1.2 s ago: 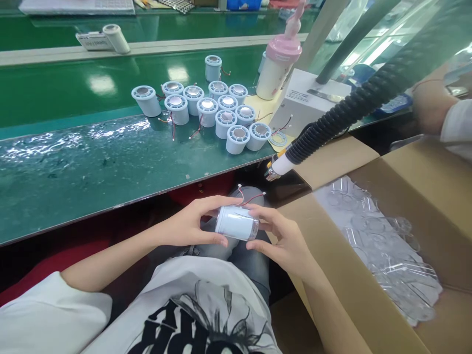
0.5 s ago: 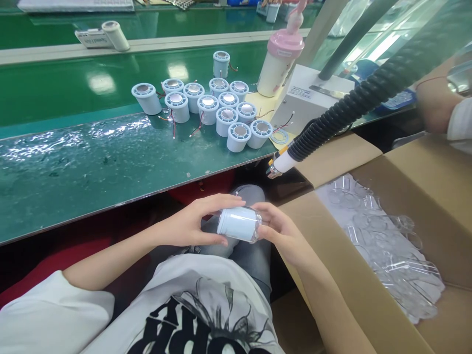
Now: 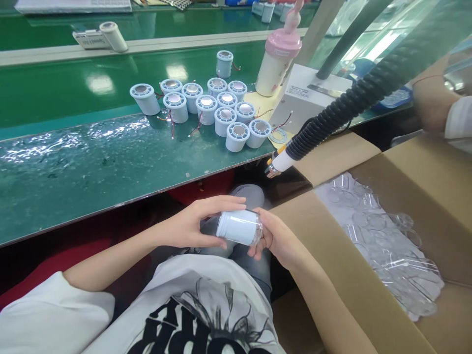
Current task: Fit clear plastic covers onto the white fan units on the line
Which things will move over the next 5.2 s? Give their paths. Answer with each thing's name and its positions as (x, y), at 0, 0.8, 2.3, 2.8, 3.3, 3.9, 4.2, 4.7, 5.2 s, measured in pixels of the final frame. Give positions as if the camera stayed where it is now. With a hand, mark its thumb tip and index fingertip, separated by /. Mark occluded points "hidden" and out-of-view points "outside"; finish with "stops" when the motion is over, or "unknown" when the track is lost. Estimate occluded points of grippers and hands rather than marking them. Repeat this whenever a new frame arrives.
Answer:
pale blue fan unit with clear cover: (239, 227) (239, 222) hidden hidden (212, 46) stops
pale blue fan unit: (237, 136) (237, 136) (237, 136) (237, 136) (237, 134) (211, 219) (216, 225) (227, 213) (234, 207)
clear plastic cover: hidden hidden hidden hidden (361, 207) (248, 217) (245, 206) (236, 214) (243, 207)
right hand: (258, 211)/(247, 222) (249, 241)/(245, 206) (329, 213)/(326, 203) (338, 218)/(347, 223) (364, 201)/(359, 200) (250, 239)/(239, 215) (243, 220)/(236, 214) (246, 214)/(245, 224) (251, 221)/(246, 205)

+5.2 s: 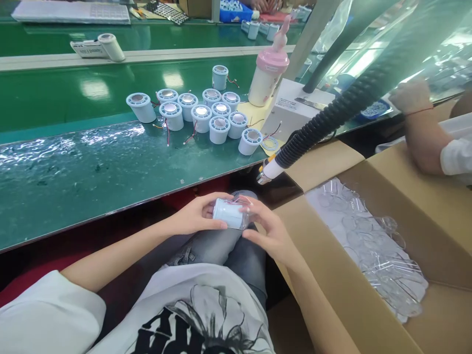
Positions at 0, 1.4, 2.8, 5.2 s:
pale blue fan unit: (229, 213) (233, 231) (232, 236) hidden
clear plastic cover: (237, 213) (241, 232) (240, 237) hidden
left hand: (229, 227)/(234, 199) (223, 255)/(245, 212) (218, 259)/(243, 222) unknown
right hand: (245, 227)/(240, 212) (245, 253)/(247, 220) (248, 211)/(237, 251) (344, 246)/(332, 238)

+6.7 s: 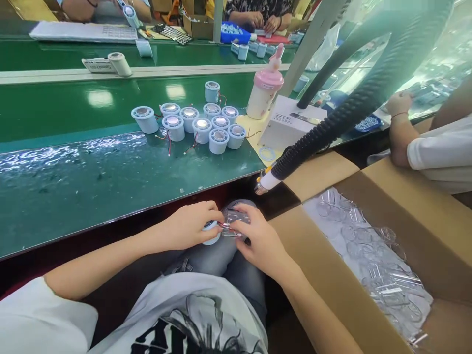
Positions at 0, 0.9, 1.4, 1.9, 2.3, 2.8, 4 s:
pale blue fan unit: (211, 232) (229, 230) (229, 235) (229, 237) (229, 239) (229, 240) (235, 238)
clear plastic cover: (235, 222) (235, 232) (235, 237) (235, 238) (234, 240) (235, 241) (242, 239)
left hand: (222, 228)/(223, 229) (229, 247)/(239, 216) (224, 256)/(240, 213) (220, 261)/(240, 217) (219, 264)/(238, 220) (217, 263)/(238, 220) (219, 262)/(240, 223)
right hand: (239, 237)/(227, 229) (241, 240)/(238, 227) (240, 256)/(240, 227) (243, 252)/(243, 226) (246, 238)/(242, 227) (248, 224)/(240, 233) (248, 219)/(235, 248)

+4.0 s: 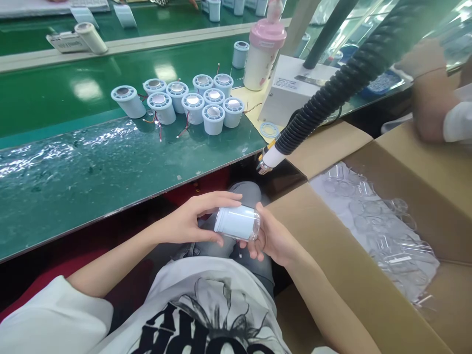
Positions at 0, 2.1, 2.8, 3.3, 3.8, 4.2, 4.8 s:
pale blue fan unit: (236, 222) (207, 22) (202, 51) stops
clear plastic cover: (243, 223) (207, 29) (202, 56) stops
pale blue fan unit: (213, 119) (213, 119) (210, 131) (214, 224) (227, 215) (229, 215) (230, 227)
clear plastic cover: hidden hidden (354, 219) (244, 206) (235, 218) (236, 217) (238, 228)
left hand: (221, 247)/(241, 207) outside/(218, 23) (213, 115)/(209, 120) (189, 157)/(197, 153) (232, 237)/(238, 201) (230, 233)/(236, 198) (223, 253)/(239, 204)
right hand: (250, 202)/(238, 232) (357, 208)/(360, 213) (368, 206)/(341, 201) (242, 218)/(231, 210) (244, 212)/(247, 227) (240, 233)/(237, 214) (241, 247)/(244, 215)

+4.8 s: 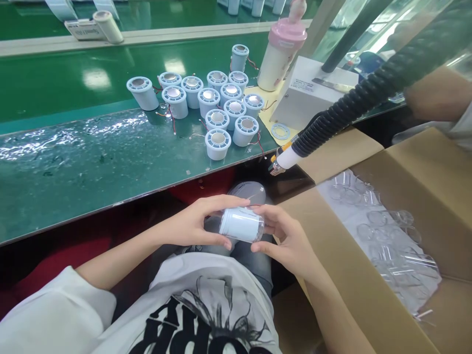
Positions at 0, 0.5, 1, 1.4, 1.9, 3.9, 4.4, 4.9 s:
pale blue fan unit: (240, 224) (241, 227) (242, 230) (241, 230) (238, 221) (221, 57) stops
clear plastic cover: (247, 226) (249, 229) (250, 232) (249, 232) (244, 223) (220, 60) stops
pale blue fan unit: (218, 145) (218, 145) (218, 145) (218, 145) (218, 145) (213, 128) (187, 193) (211, 237)
left hand: (231, 250)/(250, 203) (229, 252)/(251, 206) (228, 252)/(251, 209) (226, 253)/(250, 209) (232, 241)/(243, 202) (232, 152)/(208, 144) (194, 175)/(205, 181) (232, 219)/(227, 229)
right hand: (250, 245)/(253, 214) (257, 232)/(252, 215) (260, 214)/(252, 224) (254, 206)/(241, 240) (253, 230)/(254, 206) unknown

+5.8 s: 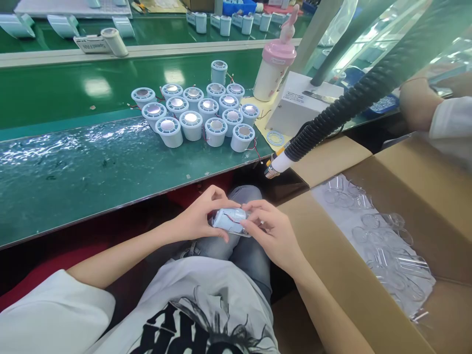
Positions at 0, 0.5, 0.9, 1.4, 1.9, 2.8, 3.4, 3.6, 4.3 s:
pale blue fan unit: (229, 220) (232, 223) (227, 220) (227, 222) (248, 194) (255, 204) (239, 222) (235, 223) (242, 214)
clear plastic cover: (237, 222) (240, 225) (237, 222) (238, 227) (252, 201) (253, 210) (245, 226) (241, 228) (246, 219)
left hand: (232, 243)/(240, 209) (232, 242)/(242, 207) (227, 233)/(236, 204) (223, 249)/(241, 203) (245, 204)/(248, 181) (234, 227)/(249, 188) (223, 248)/(246, 204) (221, 251)/(244, 205) (227, 237)/(246, 191)
right hand: (242, 219)/(245, 232) (260, 202)/(258, 210) (240, 241)/(238, 221) (241, 242)/(244, 215) (256, 213)/(261, 199) (252, 229)/(257, 204) (256, 236)/(251, 212) (256, 226)/(248, 214) (258, 203)/(244, 212)

